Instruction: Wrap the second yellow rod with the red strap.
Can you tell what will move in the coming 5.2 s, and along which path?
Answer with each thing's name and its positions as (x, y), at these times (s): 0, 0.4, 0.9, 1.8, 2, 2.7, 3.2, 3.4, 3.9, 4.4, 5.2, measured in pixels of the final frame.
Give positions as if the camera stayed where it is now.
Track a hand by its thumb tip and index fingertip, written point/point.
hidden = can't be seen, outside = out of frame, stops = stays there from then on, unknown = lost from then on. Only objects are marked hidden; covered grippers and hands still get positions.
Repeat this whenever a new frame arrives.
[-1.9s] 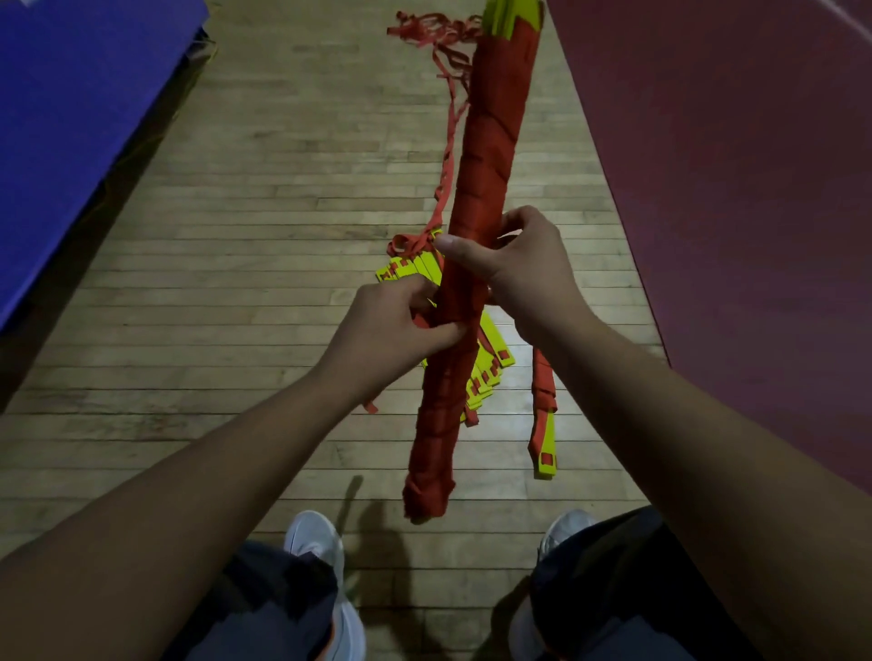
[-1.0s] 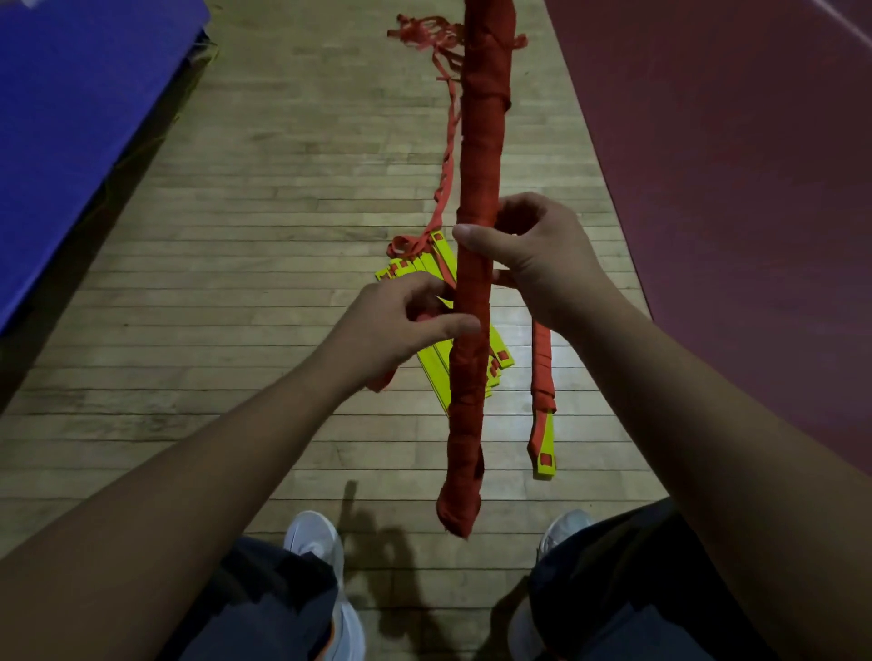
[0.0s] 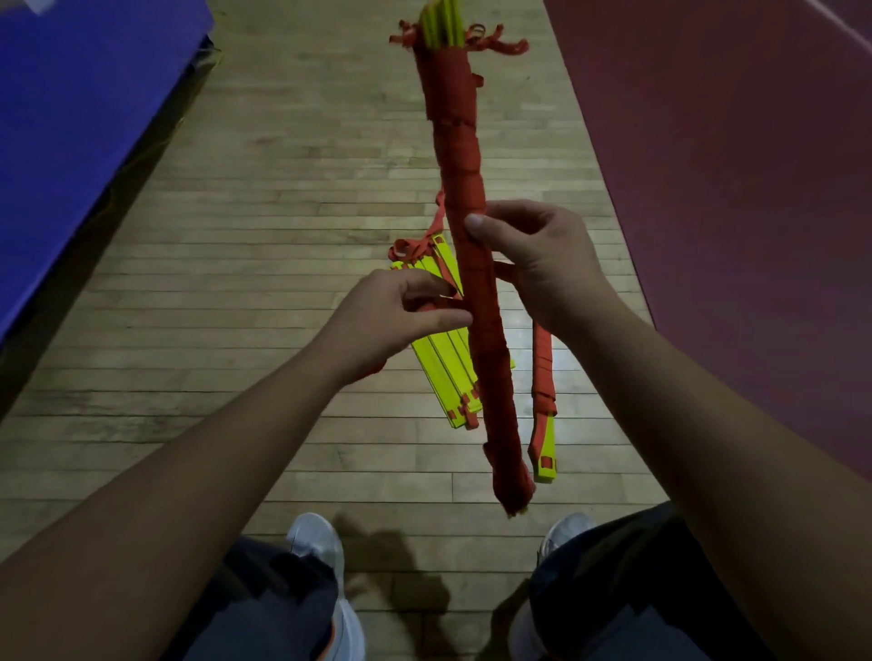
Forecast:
yellow rod bundle wrapped in red strap: (477, 273) (459, 269) (465, 283) (450, 284) (456, 289) (451, 277) (464, 293) (470, 284) (451, 287) (465, 306) (462, 310)
left hand: (469, 320)/(461, 304) (455, 304)/(450, 287) (433, 313)/(446, 315) (423, 296)/(450, 282) (428, 305)/(448, 303) (437, 290)/(446, 272) (437, 304)/(455, 297) (449, 318)/(455, 295) (433, 287)/(444, 270) (433, 303)/(446, 297) (455, 282)/(449, 290)
right hand: (471, 227)/(471, 223) (461, 224)/(468, 225) (480, 223)/(461, 222) (474, 239)/(461, 212) (470, 241)/(457, 223) (469, 228)/(479, 222) (473, 242)/(459, 223) (461, 249)/(469, 229) (473, 225)/(486, 225) (464, 243)/(461, 223) (497, 253)/(492, 258)

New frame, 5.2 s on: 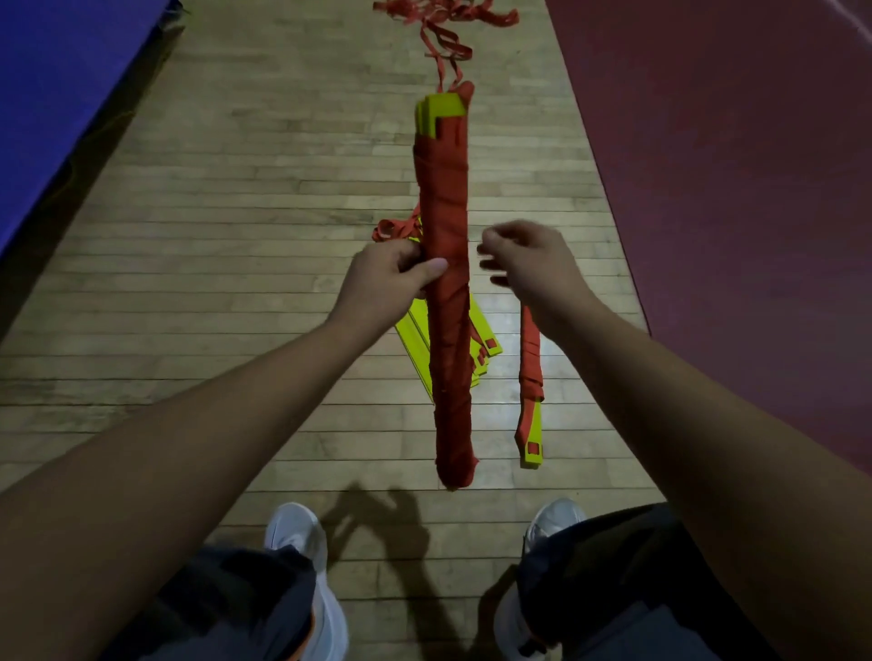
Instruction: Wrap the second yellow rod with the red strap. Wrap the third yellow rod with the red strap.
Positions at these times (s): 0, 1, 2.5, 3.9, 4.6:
yellow rod bundle wrapped in red strap: (447, 293) (510, 382) (508, 407) stops
bundle of yellow slats: (422, 324) (422, 324) (420, 320) (396, 361) (398, 341)
left hand: (438, 263)/(433, 271) (501, 364)/(500, 355) (403, 347)/(402, 354) (327, 288)/(319, 290) (310, 336)/(304, 289)
right hand: (484, 232)/(479, 236) (514, 360)/(512, 361) (470, 353)/(465, 359) (470, 304)/(479, 314) (470, 291)/(489, 324)

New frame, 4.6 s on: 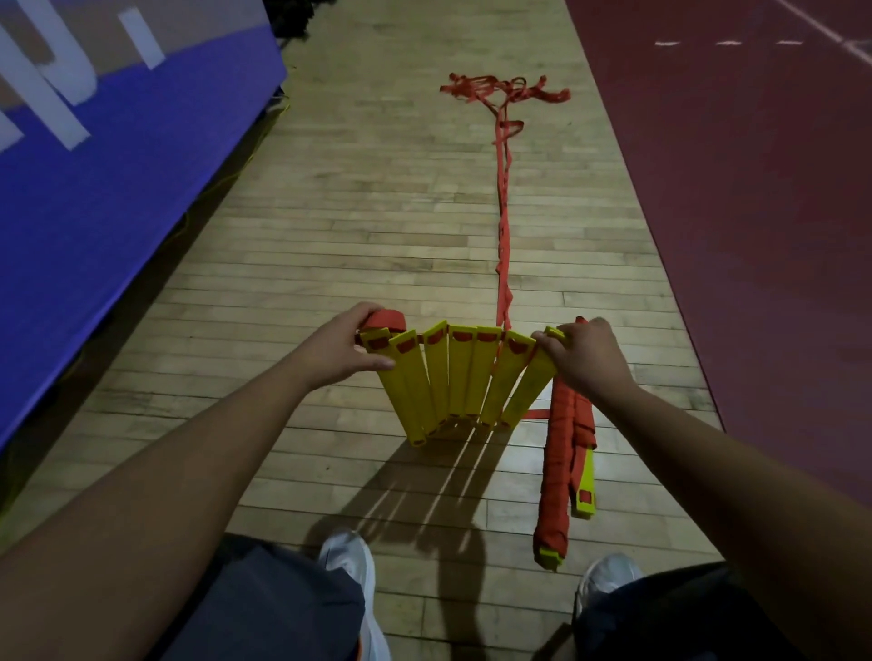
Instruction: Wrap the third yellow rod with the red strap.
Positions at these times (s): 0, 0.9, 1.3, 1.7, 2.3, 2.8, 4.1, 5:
bundle of yellow slats: (461, 375) (456, 367) (451, 359) (446, 355) (450, 353) (447, 359) (453, 367) (458, 364)
left hand: (395, 361)/(391, 321) (392, 307)/(375, 306) (376, 327)/(356, 302) (378, 292)/(378, 317) (372, 299)/(370, 309) (399, 324)/(391, 303) (417, 337)/(410, 325) (409, 329)/(413, 317)
right hand: (537, 330)/(553, 360) (565, 321)/(550, 316) (552, 311)/(543, 315) (534, 327)/(529, 331) (532, 326)/(518, 308) (518, 323)/(508, 303) (511, 323)/(499, 323) (516, 315)/(512, 322)

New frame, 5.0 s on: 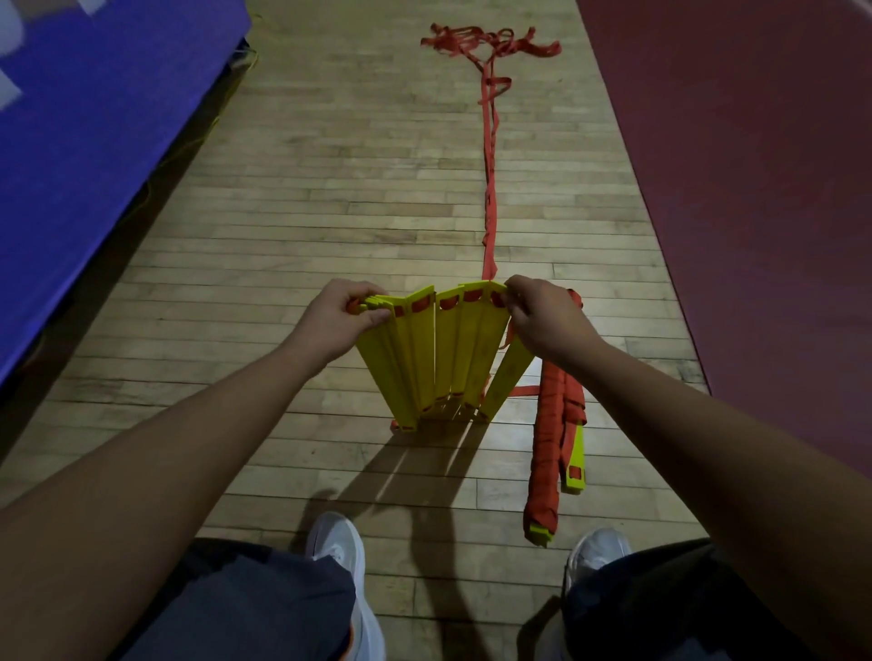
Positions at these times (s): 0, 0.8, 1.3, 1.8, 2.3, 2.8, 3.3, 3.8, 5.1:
bundle of yellow slats: (443, 349) (441, 355) (441, 359) (441, 368) (438, 371) (434, 365) (418, 366) stops
left hand: (388, 311)/(393, 298) (389, 330)/(410, 291) (420, 322)/(404, 318) (422, 331)/(435, 323) (417, 327)/(412, 304) (430, 332)/(415, 311) (404, 328)/(399, 299) (412, 326)/(402, 315) (397, 345)/(421, 293)
right hand: (506, 294)/(502, 301) (490, 312)/(480, 319) (479, 325)/(475, 313) (466, 347)/(474, 323) (456, 347)/(465, 320) (451, 324)/(451, 317) (436, 330)/(433, 324) (441, 315)/(441, 312) (429, 346)/(430, 347)

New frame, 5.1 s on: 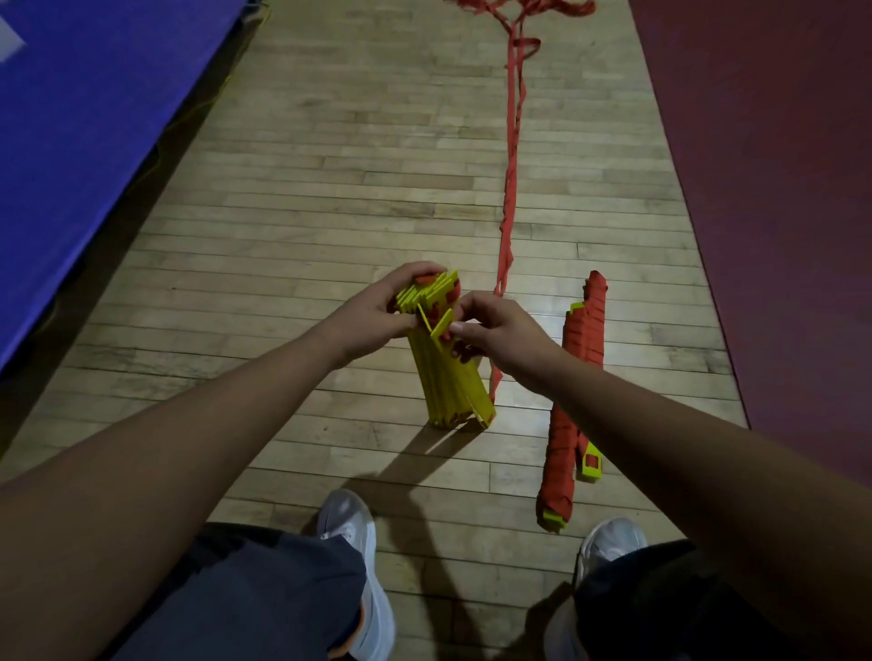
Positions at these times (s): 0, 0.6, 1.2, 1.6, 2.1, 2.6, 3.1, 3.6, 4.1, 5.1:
bundle of yellow slats: (446, 354) (445, 359) (444, 359) (445, 357) (444, 352) (440, 354) (445, 355) (432, 335) (480, 326) (471, 338)
left hand: (419, 327)/(447, 271) (434, 324)/(461, 271) (426, 315)/(424, 291) (445, 321)/(434, 280) (447, 314)/(445, 293) (424, 312)/(425, 285) (448, 331)/(442, 288) (427, 243)/(415, 240) (390, 208)/(384, 224) (398, 212)/(375, 222)
right hand: (453, 328)/(454, 329) (449, 331)/(449, 326) (467, 313)/(455, 312) (451, 310)/(438, 290) (458, 316)/(459, 304) (451, 324)/(455, 293) (450, 341)/(437, 308) (432, 325)/(461, 283) (460, 334)/(465, 314) (446, 339)/(450, 295)

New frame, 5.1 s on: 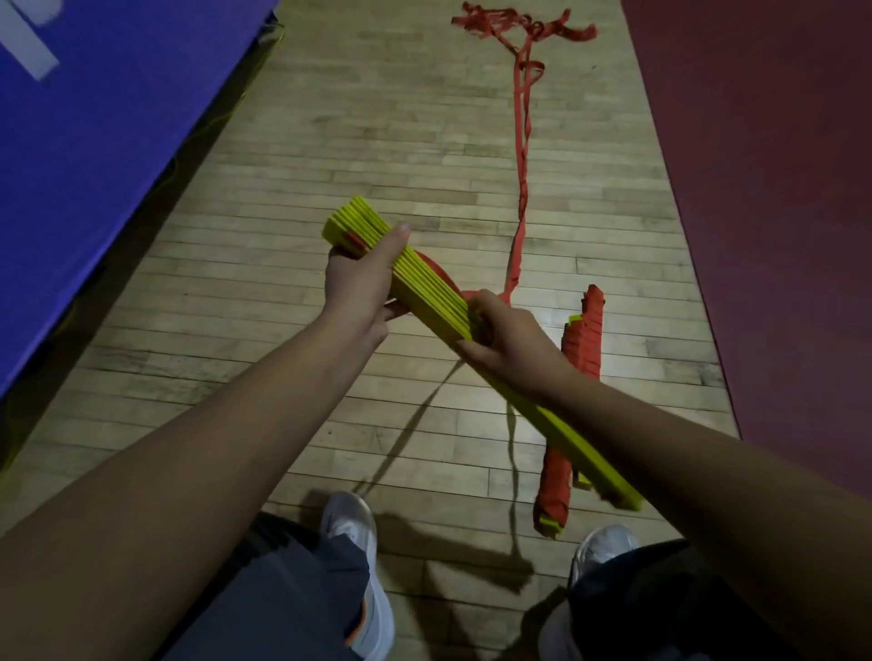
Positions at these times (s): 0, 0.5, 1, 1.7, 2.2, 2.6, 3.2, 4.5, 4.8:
bundle of yellow slats: (474, 345) (487, 341) (483, 310) (509, 301) (534, 303) (537, 298) (498, 354) (599, 371) (584, 355)
long red strap: (522, 170) (522, 170) (522, 170) (478, 241) (511, 226) (526, 216) (519, 192) (516, 210) (518, 213)
left hand: (410, 230)/(388, 238) (442, 240)/(431, 223) (410, 201)/(404, 207) (449, 334)/(442, 326) (510, 377)/(476, 378) (503, 366)/(486, 357) (452, 361)/(456, 328) (379, 286)/(398, 289) (397, 255)/(397, 279)
right hand: (451, 346)/(455, 305) (487, 337)/(465, 315) (464, 325)/(478, 305) (488, 290)/(492, 291) (531, 252)/(531, 267) (566, 246)/(562, 266) (488, 308)/(493, 304) (532, 348)/(550, 361) (542, 332)/(549, 350)

